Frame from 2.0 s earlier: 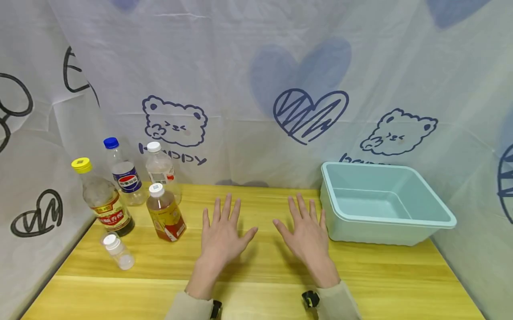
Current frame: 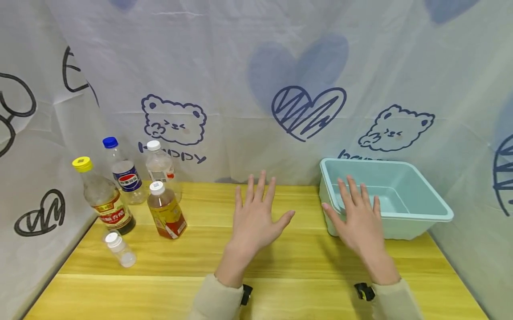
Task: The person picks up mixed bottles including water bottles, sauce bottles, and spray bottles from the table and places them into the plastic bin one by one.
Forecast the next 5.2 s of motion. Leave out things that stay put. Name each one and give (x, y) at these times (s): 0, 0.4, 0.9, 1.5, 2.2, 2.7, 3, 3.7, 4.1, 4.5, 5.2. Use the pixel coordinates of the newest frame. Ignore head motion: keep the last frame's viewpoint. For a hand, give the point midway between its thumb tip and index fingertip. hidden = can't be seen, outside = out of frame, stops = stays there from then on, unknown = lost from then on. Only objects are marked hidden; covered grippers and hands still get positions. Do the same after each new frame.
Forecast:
light blue plastic bin: (382, 199) (382, 199) (382, 199) (382, 199) (382, 199) (380, 200) (380, 201) (368, 202) (357, 203) (344, 204) (317, 206)
left hand: (281, 192) (296, 191) (316, 191) (335, 198) (339, 196) (337, 195) (337, 196) (325, 198) (312, 200) (299, 202) (272, 207)
right hand: (326, 189) (345, 190) (374, 188) (396, 192) (415, 194) (418, 197) unknown

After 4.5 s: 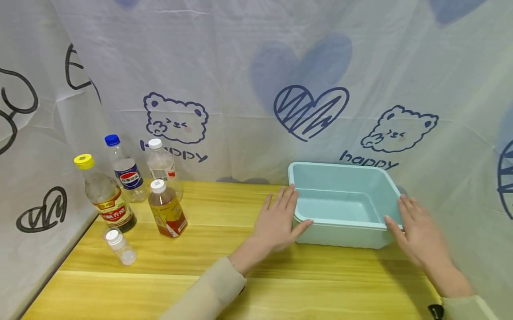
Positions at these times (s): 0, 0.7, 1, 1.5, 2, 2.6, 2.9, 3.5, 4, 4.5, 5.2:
light blue plastic bin: (345, 204) (319, 206) (307, 208) (288, 207) (275, 211) stops
left hand: (300, 202) (273, 206) unknown
right hand: (385, 205) (357, 208) (345, 209) unknown

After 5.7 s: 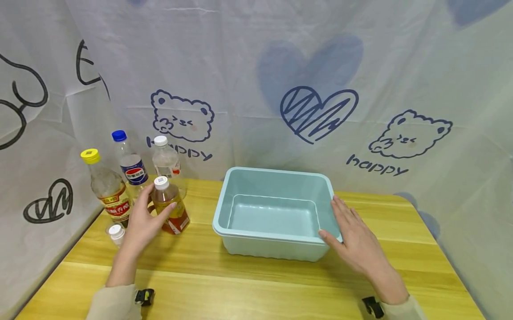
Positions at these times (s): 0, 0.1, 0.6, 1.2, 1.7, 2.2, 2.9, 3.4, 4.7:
tea bottle with yellow and red label: (170, 207) (170, 207) (172, 207) (177, 203) (188, 186) (199, 170) (229, 161) (262, 167) (310, 181)
left hand: (170, 190) (170, 191) (172, 191) (177, 187) (188, 174) (198, 159) (227, 150) (263, 157) (308, 170)

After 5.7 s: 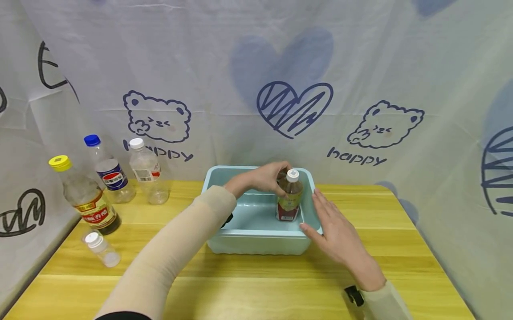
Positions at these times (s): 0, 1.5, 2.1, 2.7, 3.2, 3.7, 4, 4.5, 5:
left hand: (286, 186) (270, 147) (235, 122) (169, 123) (146, 143) (143, 157) (145, 163) stops

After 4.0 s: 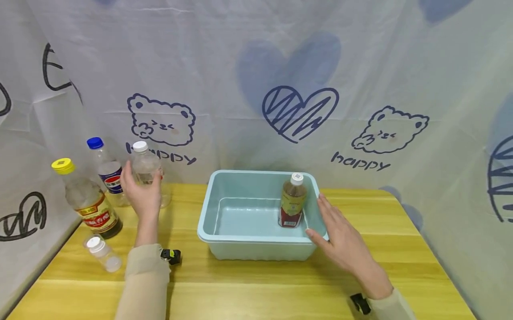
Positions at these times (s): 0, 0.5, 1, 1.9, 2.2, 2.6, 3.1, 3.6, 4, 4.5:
clear water bottle with white cap: (150, 173) (149, 173) (149, 173) (149, 160) (150, 154) (153, 148) (164, 144) (185, 148) (208, 157) (236, 171)
left hand: (148, 166) (148, 166) (147, 166) (149, 155) (149, 150) (150, 146) (160, 145) (178, 149) (200, 156) (227, 168)

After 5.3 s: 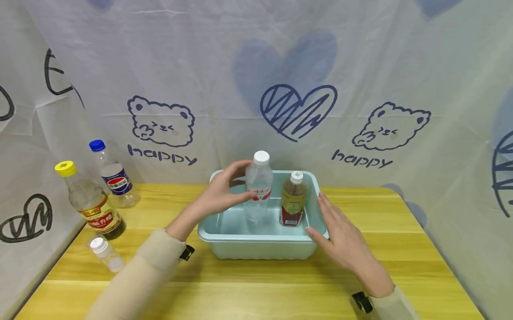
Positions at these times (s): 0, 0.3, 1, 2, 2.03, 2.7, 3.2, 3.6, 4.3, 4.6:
clear water bottle with white cap: (259, 186) (262, 190) (268, 195) stops
left hand: (252, 178) (256, 180) (261, 184) (250, 176) (249, 176) (203, 180) (155, 197) (108, 213) (98, 228) (103, 234)

